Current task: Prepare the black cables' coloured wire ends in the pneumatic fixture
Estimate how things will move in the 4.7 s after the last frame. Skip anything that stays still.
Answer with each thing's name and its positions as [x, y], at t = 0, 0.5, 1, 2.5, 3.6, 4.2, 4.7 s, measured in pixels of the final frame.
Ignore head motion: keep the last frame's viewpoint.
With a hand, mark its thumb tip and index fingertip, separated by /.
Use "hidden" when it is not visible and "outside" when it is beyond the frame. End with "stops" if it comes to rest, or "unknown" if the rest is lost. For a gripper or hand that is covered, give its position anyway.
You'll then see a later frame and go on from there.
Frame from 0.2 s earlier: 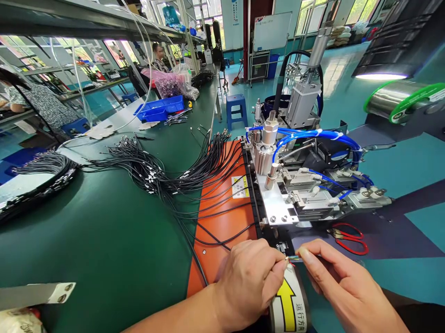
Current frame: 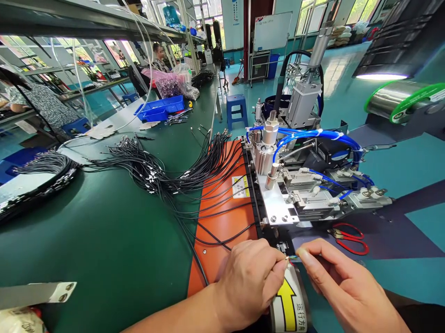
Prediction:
left hand: [284, 265]/[284, 268] [284, 265]/[285, 268] [281, 259]/[283, 265] [267, 254]/[285, 248] stops
right hand: [302, 260]/[296, 257] [293, 263]/[289, 264] [289, 258]/[288, 263] [292, 245]/[287, 245] stops

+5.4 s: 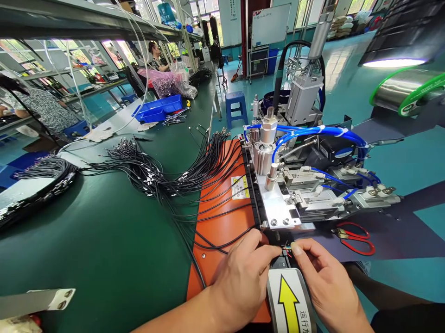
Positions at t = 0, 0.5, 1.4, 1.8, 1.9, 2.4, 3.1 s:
right hand: [291, 249]/[288, 245] [292, 257]/[285, 251] [296, 254]/[295, 259] [299, 250]/[291, 240] [294, 249]/[286, 241] [295, 246]/[292, 251] [289, 244]/[287, 251]

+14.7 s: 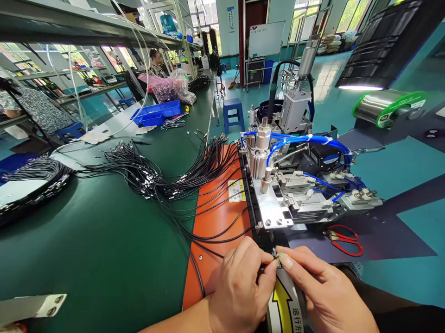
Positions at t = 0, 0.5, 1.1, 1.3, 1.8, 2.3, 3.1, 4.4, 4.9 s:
right hand: [283, 263]/[271, 253] [282, 270]/[275, 257] [296, 254]/[292, 252] [289, 244]/[297, 267] [288, 247]/[291, 267] [290, 255]/[288, 263] [287, 251]/[290, 264] [291, 248]/[290, 268] [297, 254]/[290, 255]

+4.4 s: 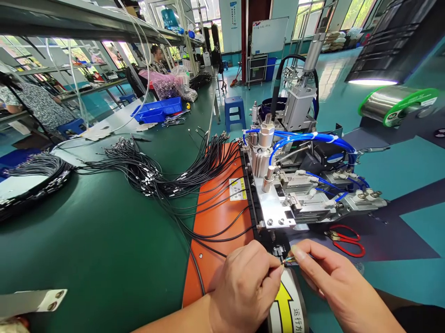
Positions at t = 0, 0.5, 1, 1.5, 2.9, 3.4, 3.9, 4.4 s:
right hand: [293, 248]/[292, 267] [299, 254]/[291, 255] [300, 252]/[290, 255] [302, 263]/[289, 254] [301, 258]/[291, 260] [300, 267]/[288, 264] [304, 260]/[293, 257] [291, 251]/[292, 271]

